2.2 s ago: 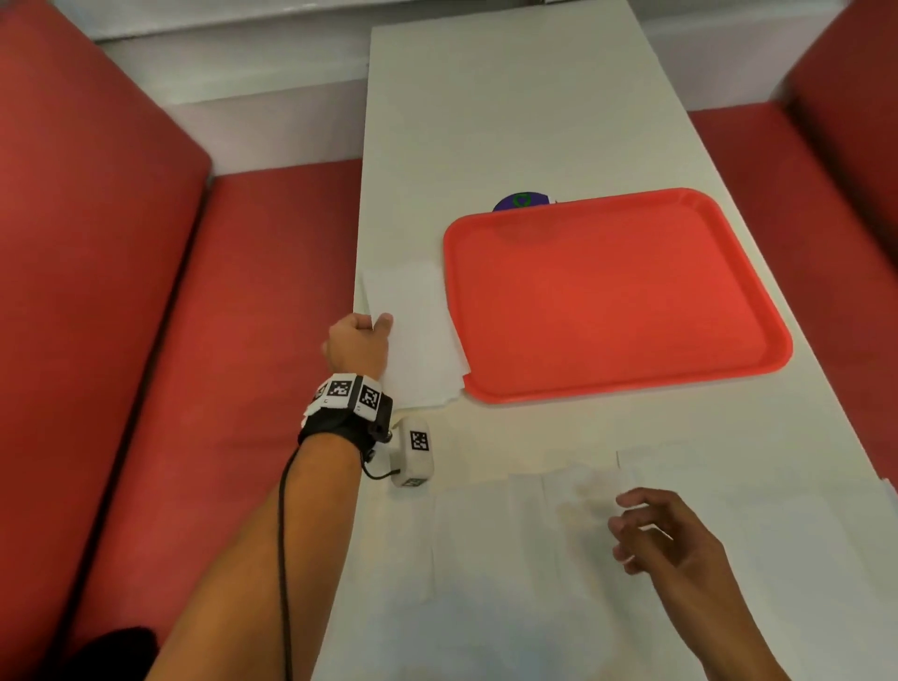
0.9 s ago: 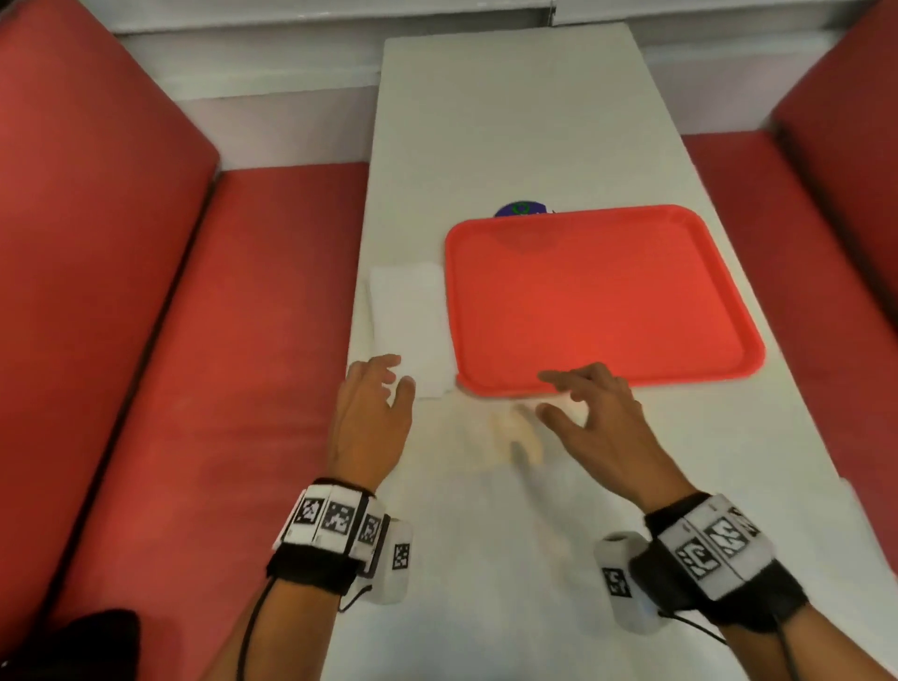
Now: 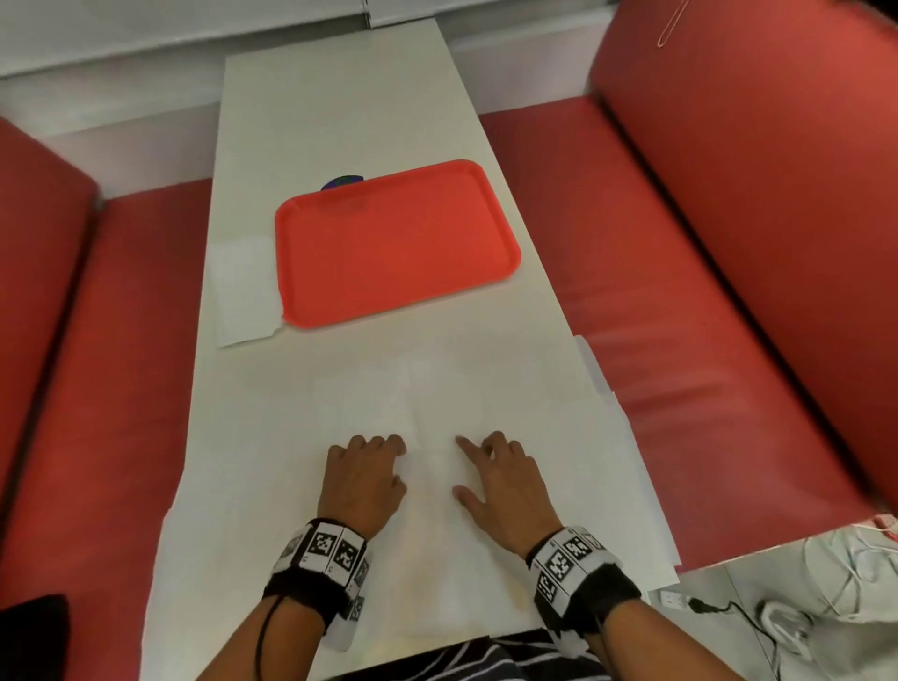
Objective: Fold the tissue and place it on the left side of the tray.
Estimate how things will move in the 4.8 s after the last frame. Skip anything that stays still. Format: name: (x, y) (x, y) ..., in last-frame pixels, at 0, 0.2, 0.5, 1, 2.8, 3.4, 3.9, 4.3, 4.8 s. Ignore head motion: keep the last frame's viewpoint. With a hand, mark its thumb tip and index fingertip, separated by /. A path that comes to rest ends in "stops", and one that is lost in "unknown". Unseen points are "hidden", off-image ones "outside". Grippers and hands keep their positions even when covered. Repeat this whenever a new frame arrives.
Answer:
white paper tissue: (432, 531) (437, 522) (437, 454) (457, 407) (244, 288) stops
white paper tissue: hidden hidden hidden hidden hidden (587, 444) (587, 444) (643, 448) (677, 397)
left hand: (399, 480)/(402, 456) (419, 471)/(413, 464) (390, 426)/(381, 412) (455, 407)/(448, 418) (205, 279)/(203, 292) (470, 461)/(478, 444) (488, 506)/(511, 477) (489, 510)/(509, 477) (493, 492)/(508, 465)
right hand: (453, 485)/(459, 433) (435, 493)/(452, 448) (478, 411)/(470, 397) (466, 396)/(446, 385) (550, 404)/(539, 385) (592, 386)/(598, 386) (628, 446)/(624, 472) (657, 438)/(663, 431) (702, 397)/(702, 393)

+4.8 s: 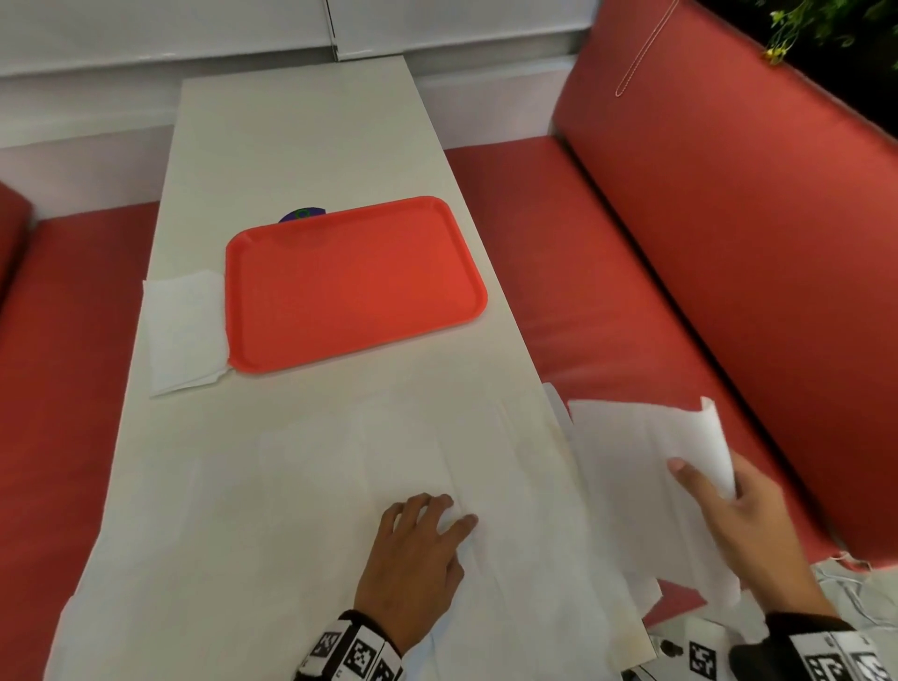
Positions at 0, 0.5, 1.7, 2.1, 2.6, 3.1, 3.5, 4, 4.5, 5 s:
white paper tissue: (654, 491) (477, 449) (369, 458) (203, 345) (190, 328) stops
white paper tissue: hidden hidden hidden hidden hidden (529, 541) (545, 559) (501, 558) (458, 535) (448, 493)
left hand: (456, 565)/(473, 531) (418, 426)/(439, 416) (326, 424)/(323, 413) (171, 331)/(175, 350) (153, 302)/(137, 315) (358, 430)/(363, 432) (464, 544)/(475, 512) (456, 557)/(468, 526) (408, 518)/(396, 494) (415, 498)/(385, 462)
right hand: (674, 465)/(674, 460) (497, 382)/(480, 372) (369, 429)/(377, 396) (346, 427)/(356, 415) (440, 453)/(476, 438) (586, 453)/(588, 449) (561, 493)/(577, 475) (512, 505)/(522, 485) (503, 494)/(509, 454) (464, 468)/(456, 443)

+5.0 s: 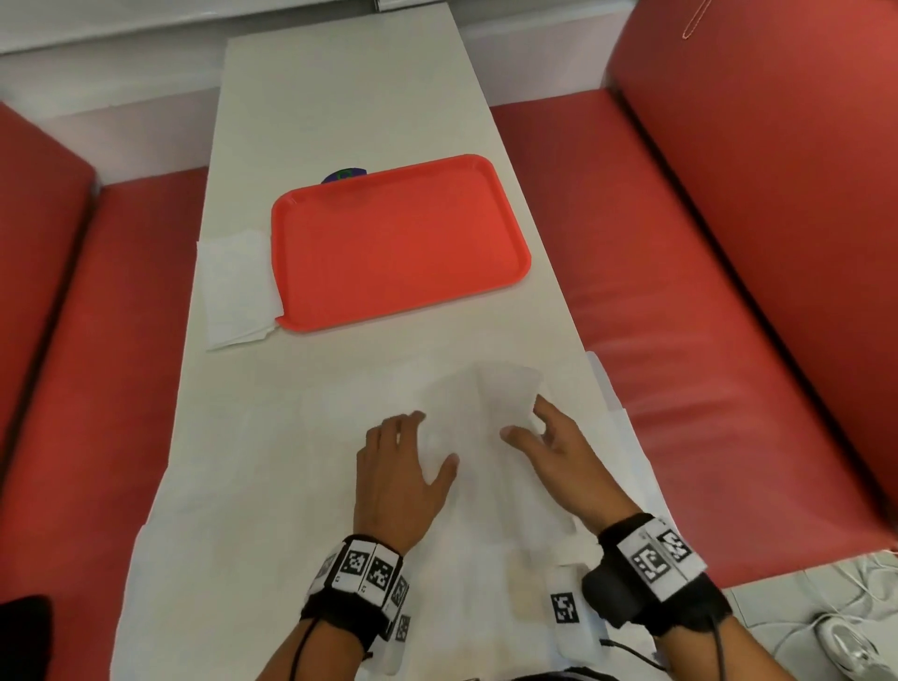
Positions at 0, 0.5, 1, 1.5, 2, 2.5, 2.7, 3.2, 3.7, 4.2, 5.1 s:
white paper tissue: (487, 452) (490, 425) (466, 441) (342, 406) (241, 273) (240, 284) stops
white paper tissue: hidden hidden hidden hidden hidden hidden hidden (380, 463) (396, 464) (398, 462) (424, 460)
left hand: (454, 455)/(425, 419) (425, 402)/(430, 397) (484, 425)/(476, 418) (312, 389)/(317, 390) (208, 257)/(202, 274) (269, 265)/(218, 243) (288, 287)/(242, 252) (255, 253)/(216, 234) (357, 421)/(347, 424) (377, 428)/(385, 416) (422, 436)/(413, 425)
right hand: (505, 427)/(497, 403) (547, 389)/(535, 357) (496, 388)/(465, 389) (344, 412)/(353, 388) (395, 431)/(403, 414) (390, 436)/(388, 420) (395, 440)/(386, 419) (406, 477)/(419, 442) (426, 427)/(424, 424) (450, 416)/(435, 438) (440, 409)/(414, 412)

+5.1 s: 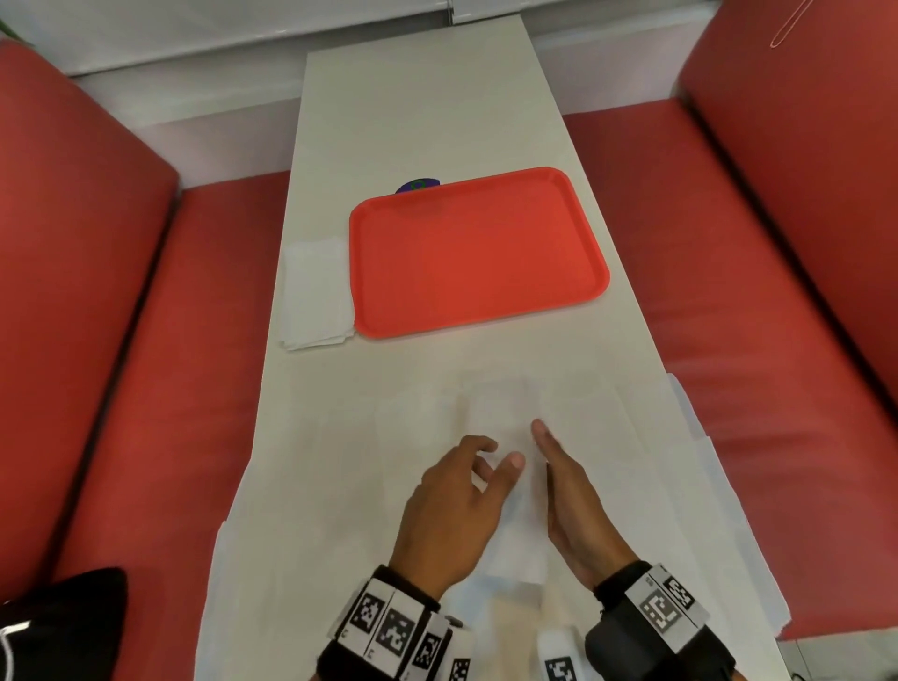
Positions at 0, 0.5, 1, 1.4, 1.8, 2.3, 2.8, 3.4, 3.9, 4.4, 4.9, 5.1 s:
white paper tissue: (508, 477) (400, 387) (319, 289) (316, 292) (316, 292) (316, 292) (316, 292) (316, 292) (316, 292) hidden hidden hidden
white paper tissue: hidden hidden hidden hidden (458, 517) (443, 522) (454, 460) (480, 450) (376, 386) (328, 294) (319, 291) (319, 291)
left hand: (521, 456)/(503, 442) (361, 361)/(363, 382) (289, 267)/(285, 278) (288, 298)/(291, 300) (436, 470)/(430, 444) (427, 462)/(430, 462) (377, 421)/(392, 440) (489, 443)/(460, 387) (343, 340)/(344, 353) (298, 269)/(289, 277) (377, 368)/(378, 369) (447, 439)/(446, 444)
right hand: (532, 428)/(501, 428) (460, 439)/(455, 437) (479, 478)/(472, 460) (533, 471)/(531, 462) (487, 520)/(493, 486) (439, 499)/(456, 454) (486, 429)/(465, 412) (500, 420)/(468, 413) (442, 406)/(409, 398) (471, 449)/(435, 437) (525, 479)/(543, 442) (526, 478)/(532, 451)

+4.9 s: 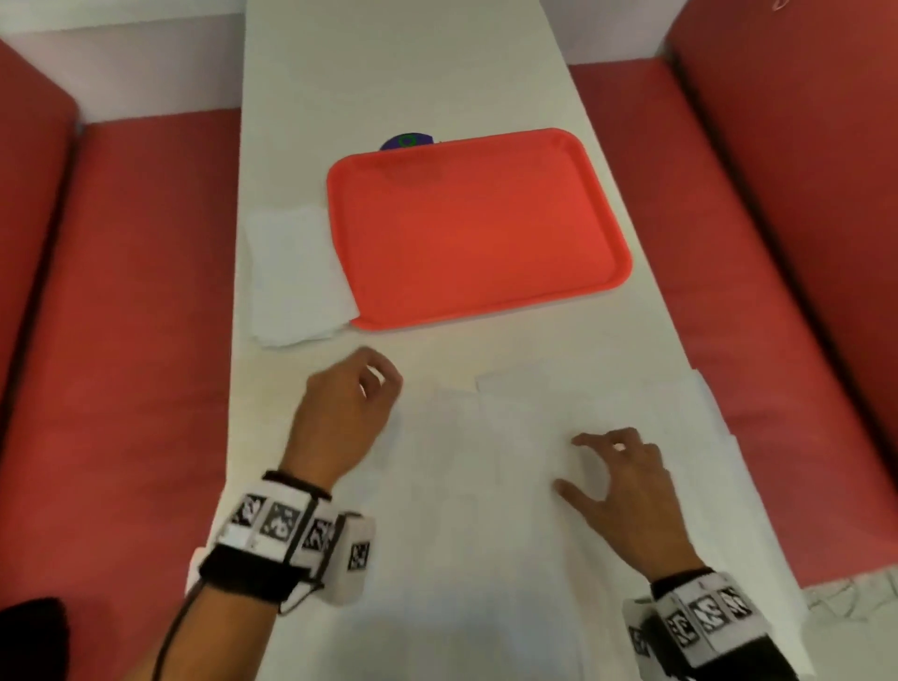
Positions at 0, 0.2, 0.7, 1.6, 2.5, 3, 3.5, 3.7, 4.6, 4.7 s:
white paper tissue: (491, 498) (491, 498) (499, 449) (495, 480) (303, 277) (291, 261) (292, 271) stops
left hand: (390, 377)/(391, 379) (475, 458)/(475, 464) (541, 438)/(530, 417) (487, 430)/(492, 436) (251, 241)/(244, 260) (348, 292)/(319, 263) (351, 304)/(330, 270) (405, 313)/(384, 280) (636, 510)/(621, 469) (626, 505)/(616, 471)
right hand: (557, 493)/(572, 450) (556, 490)/(559, 459) (600, 493)/(588, 452) (520, 463)/(499, 445) (521, 486)/(505, 462) (683, 512)/(674, 498) (715, 529)/(674, 489) (717, 484)/(717, 451) (748, 518)/(764, 499) (757, 516)/(775, 506)

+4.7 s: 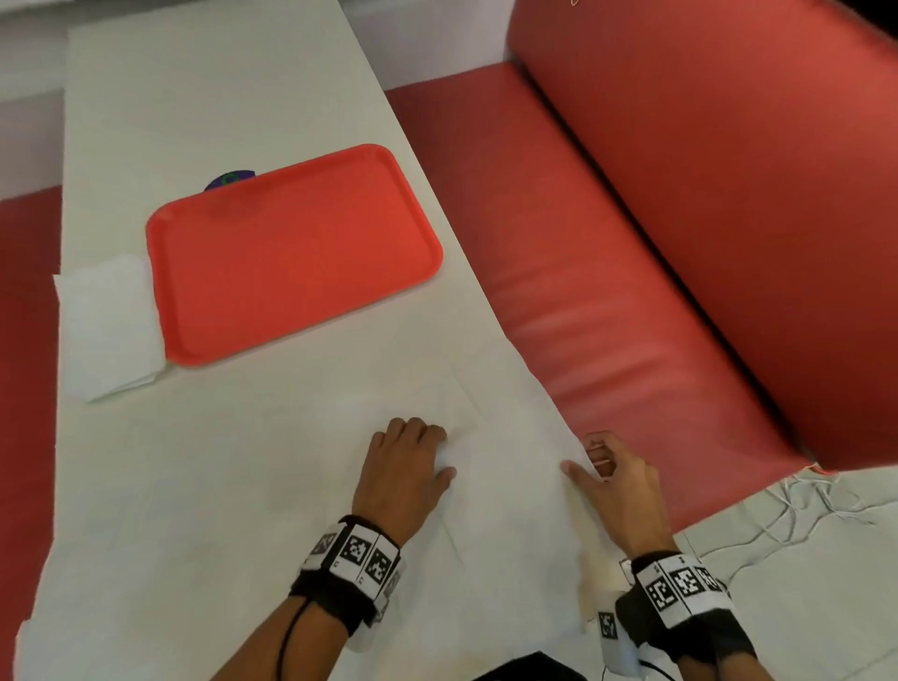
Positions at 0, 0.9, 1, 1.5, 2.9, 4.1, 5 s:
white paper tissue: (512, 463) (502, 519) (496, 526) (450, 528) (96, 324) (89, 341) (89, 341)
white paper tissue: hidden hidden hidden hidden (471, 424) (498, 428) (467, 452)
left hand: (452, 479)/(442, 448) (428, 429)/(421, 423) (421, 418)/(411, 412) (446, 415)/(433, 406) (72, 315)/(67, 329) (427, 417)/(425, 427) (445, 410)/(447, 415)
right hand: (565, 462)/(580, 449) (584, 470)/(585, 478) (566, 477)/(569, 481) (478, 496)/(486, 494) unknown

